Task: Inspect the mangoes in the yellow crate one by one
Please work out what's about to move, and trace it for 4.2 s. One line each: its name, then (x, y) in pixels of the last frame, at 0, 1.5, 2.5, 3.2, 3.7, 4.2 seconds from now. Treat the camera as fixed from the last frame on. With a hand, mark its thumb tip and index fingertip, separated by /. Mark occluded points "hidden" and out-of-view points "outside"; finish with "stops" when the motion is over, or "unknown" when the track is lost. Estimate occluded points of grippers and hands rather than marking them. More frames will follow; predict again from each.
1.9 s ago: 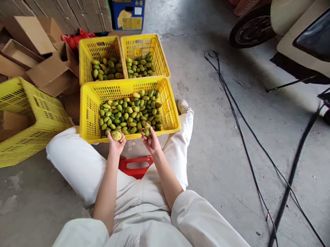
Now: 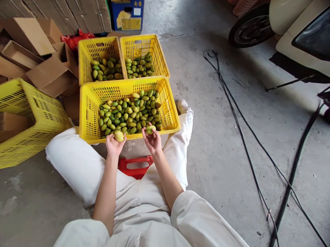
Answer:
pale yellow mango: (119, 137) (119, 136) (117, 138) (113, 140) (119, 138) (117, 139)
small green mango: (150, 130) (146, 128) (147, 135) (147, 137) (145, 134) (147, 137)
right hand: (151, 128)/(151, 124) (149, 126)/(146, 126) (148, 128)/(148, 128) (146, 130)/(148, 130) (148, 130)/(146, 127) (144, 130)/(146, 128)

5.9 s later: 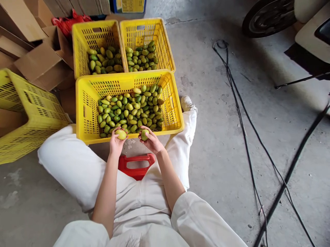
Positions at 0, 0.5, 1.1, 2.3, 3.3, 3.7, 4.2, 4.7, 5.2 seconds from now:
pale yellow mango: (121, 134) (123, 136) (127, 131) (123, 132) (128, 132) (124, 133) (124, 135) (123, 137) (124, 133)
left hand: (119, 132)/(119, 128) (128, 135)/(126, 132) (127, 131)/(125, 128) (118, 128)/(122, 128) (126, 130)/(128, 126) (120, 130)/(124, 129) (122, 129)/(125, 128) (123, 130)/(122, 131) (119, 129)/(122, 128)
right hand: (144, 134)/(142, 127) (139, 135)/(142, 131) (146, 128)/(145, 127) (145, 129)/(143, 127) (143, 133)/(142, 124) (145, 128)/(142, 127) (149, 125)/(148, 125) (150, 127)/(146, 125) (152, 125)/(148, 122)

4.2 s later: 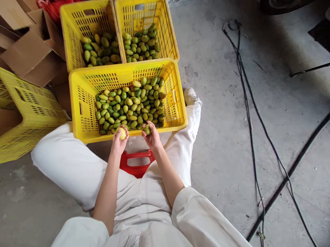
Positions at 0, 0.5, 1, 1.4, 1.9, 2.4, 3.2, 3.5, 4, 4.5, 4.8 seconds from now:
small green mango: (147, 129) (148, 131) (148, 127) (147, 132) (147, 130) (145, 136) (147, 133) (144, 131) (148, 135) (146, 130) (149, 130)
right hand: (149, 123)/(148, 123) (150, 126)/(146, 122) (152, 123)/(148, 120) (145, 129)/(147, 123) (150, 127)/(148, 123) (144, 132)/(144, 124) (143, 131)/(146, 127) (148, 127)/(148, 124) stops

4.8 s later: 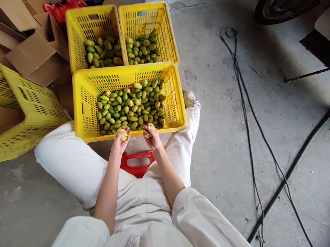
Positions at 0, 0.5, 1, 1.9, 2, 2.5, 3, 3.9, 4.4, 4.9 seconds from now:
small green mango: (151, 130) (148, 128) (142, 131) (143, 133) (142, 132) (146, 135) (147, 133) (139, 134) (142, 130) (144, 132)
left hand: (125, 131)/(123, 129) (124, 128)/(122, 128) (127, 130)/(125, 130) (120, 127)/(122, 129) (120, 127)/(122, 128) (126, 130)/(124, 128) (122, 127)/(123, 128) (121, 127)/(123, 128) (125, 128)/(125, 129) (124, 128)/(123, 129)
right hand: (148, 127)/(149, 125) (149, 125)/(149, 123) (143, 129)/(142, 124) (144, 128)/(142, 126) (143, 130)/(143, 127) (144, 126)/(146, 128) (146, 127)/(145, 127) (138, 134)/(137, 130) (141, 131)/(141, 125) (142, 129)/(143, 128)

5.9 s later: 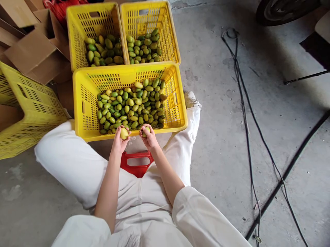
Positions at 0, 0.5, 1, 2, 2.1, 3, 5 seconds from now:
pale yellow mango: (124, 133) (122, 134) (121, 131) (121, 134) (121, 133) (117, 126) hidden
small green mango: (145, 132) (147, 129) (147, 131) (142, 103) (141, 74) hidden hidden
left hand: (121, 126)/(123, 127) (122, 127)/(124, 128) (115, 126)/(120, 125) (121, 127)/(119, 129) (121, 127)/(119, 129) (110, 120)/(113, 121) unknown
right hand: (143, 127)/(145, 126) (146, 124)/(144, 124) (147, 126)/(146, 123) (144, 95)/(141, 93) (150, 72)/(143, 70) (152, 120)/(151, 121) (153, 122)/(153, 125)

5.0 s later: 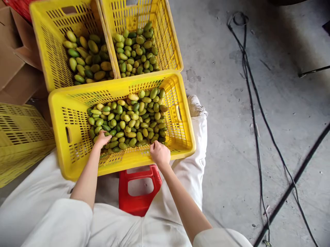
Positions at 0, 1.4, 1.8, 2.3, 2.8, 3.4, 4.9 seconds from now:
large green mango: hidden (112, 156) (106, 154) (87, 155) (104, 157) (97, 159) (90, 173)
yellow-green mango: hidden (147, 134) (156, 153) (150, 163) (152, 171) (150, 173) (140, 195)
right hand: (153, 144)/(153, 148) (143, 132)/(146, 132) (157, 158)/(158, 148) (157, 163)/(152, 154) (158, 160)/(152, 158) (143, 172)/(148, 157) (139, 170)/(138, 181)

